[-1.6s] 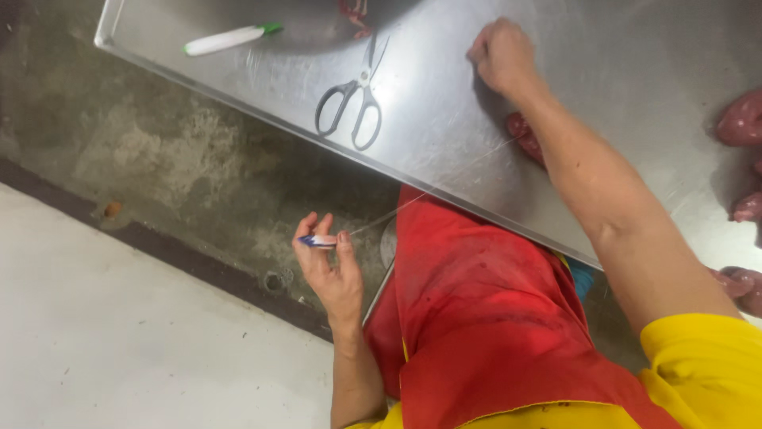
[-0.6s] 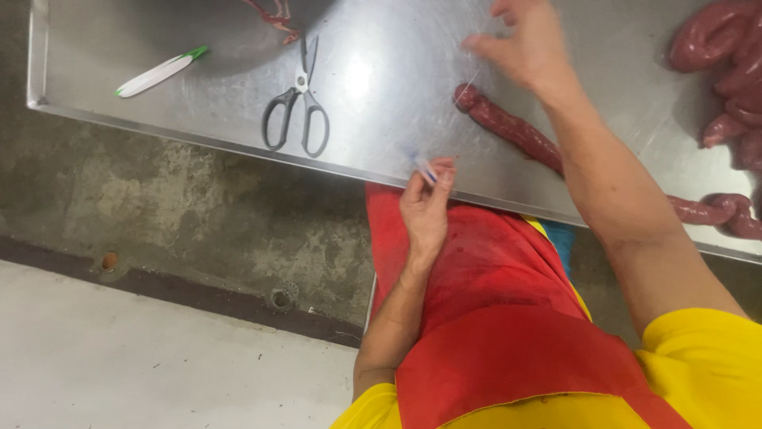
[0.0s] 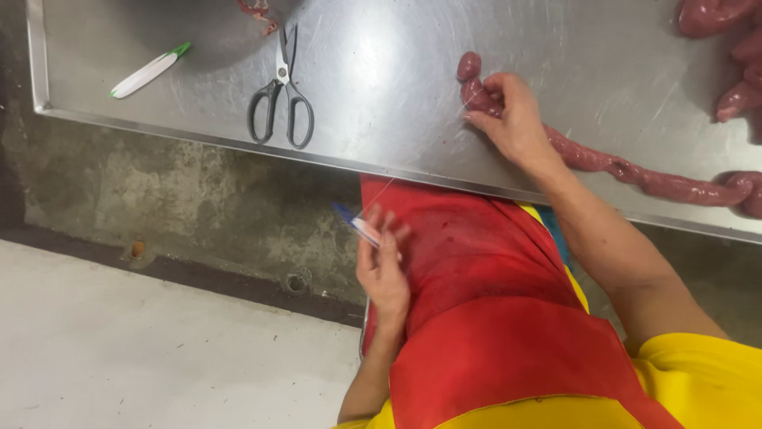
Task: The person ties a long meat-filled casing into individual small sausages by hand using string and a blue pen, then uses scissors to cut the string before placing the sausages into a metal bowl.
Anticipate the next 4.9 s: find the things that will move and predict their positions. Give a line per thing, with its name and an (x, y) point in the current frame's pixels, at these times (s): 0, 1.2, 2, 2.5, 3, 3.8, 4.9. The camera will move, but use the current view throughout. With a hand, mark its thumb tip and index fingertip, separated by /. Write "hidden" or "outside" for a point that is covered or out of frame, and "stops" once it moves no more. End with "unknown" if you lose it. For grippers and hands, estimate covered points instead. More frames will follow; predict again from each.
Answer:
blue pen-like needle wound with white string: (363, 229) (369, 80) (616, 58) (462, 78) (446, 178) (446, 148) (509, 109)
long meat-filled sausage casing: (574, 155) (583, 143) (602, 153) (595, 156) (594, 155) (609, 153) (597, 158)
left hand: (387, 233)/(379, 212) (362, 137)/(354, 112) (590, 89)/(586, 76) (474, 94)/(475, 72) (472, 173)/(476, 142) (432, 162)/(434, 138) (493, 130)/(499, 102)
right hand: (469, 113)/(486, 78) (501, 71)/(506, 65) (492, 140)/(496, 116) (493, 125)/(499, 106) (476, 127)/(497, 117) (503, 135)/(517, 114) (493, 140)/(498, 122)

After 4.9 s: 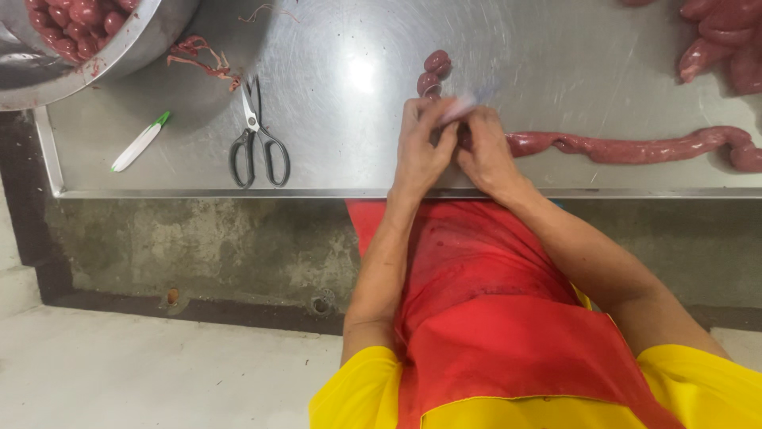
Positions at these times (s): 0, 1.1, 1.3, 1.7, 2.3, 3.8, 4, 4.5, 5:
blue pen-like needle wound with white string: (462, 107) (439, 146) (492, 59) (457, 92) (480, 179) (497, 76) (518, 55) (401, 138) (385, 93)
long meat-filled sausage casing: (560, 142) (568, 146) (572, 146) (573, 144) (561, 143) (591, 152) (602, 136) (572, 145) (561, 147)
left hand: (452, 130)/(451, 103) (435, 159)/(432, 140) (480, 89)/(465, 69) (438, 119)/(441, 94) (473, 180)/(480, 161) (445, 65)/(443, 38) (490, 81)/(480, 66) (384, 144)/(383, 129) (391, 119)/(390, 108)
right hand: (455, 139)/(455, 121) (467, 135)/(474, 115) (460, 145)/(460, 121) (464, 144)/(462, 124) (455, 145)/(464, 132) (443, 125)/(451, 116) (431, 125)/(437, 108) (452, 133)/(446, 123) (432, 156)/(446, 129)

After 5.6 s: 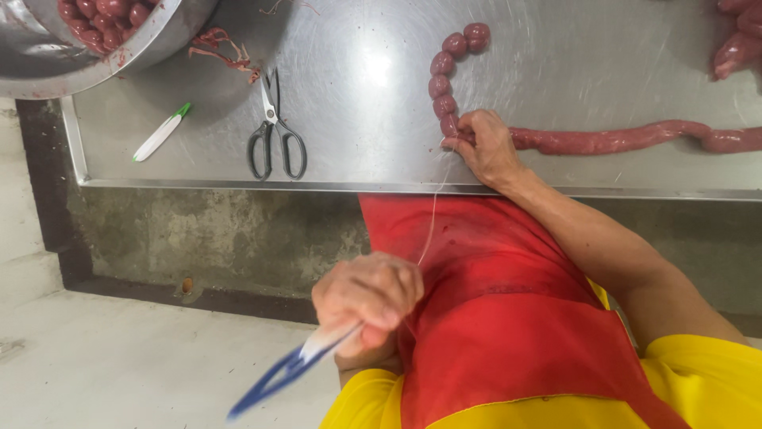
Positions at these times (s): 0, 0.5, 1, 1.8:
blue pen-like needle wound with white string: (304, 361) (103, 379) (416, 217) (520, 145)
long meat-filled sausage casing: (577, 142) (597, 148) (602, 146) (607, 144)
left hand: (375, 360)/(392, 338) (169, 349)/(173, 320) (414, 226)/(413, 214) (499, 153)/(499, 132)
right hand: (444, 145)/(464, 130) (463, 126)/(479, 113) (482, 120)/(484, 119) (476, 126)/(478, 130)

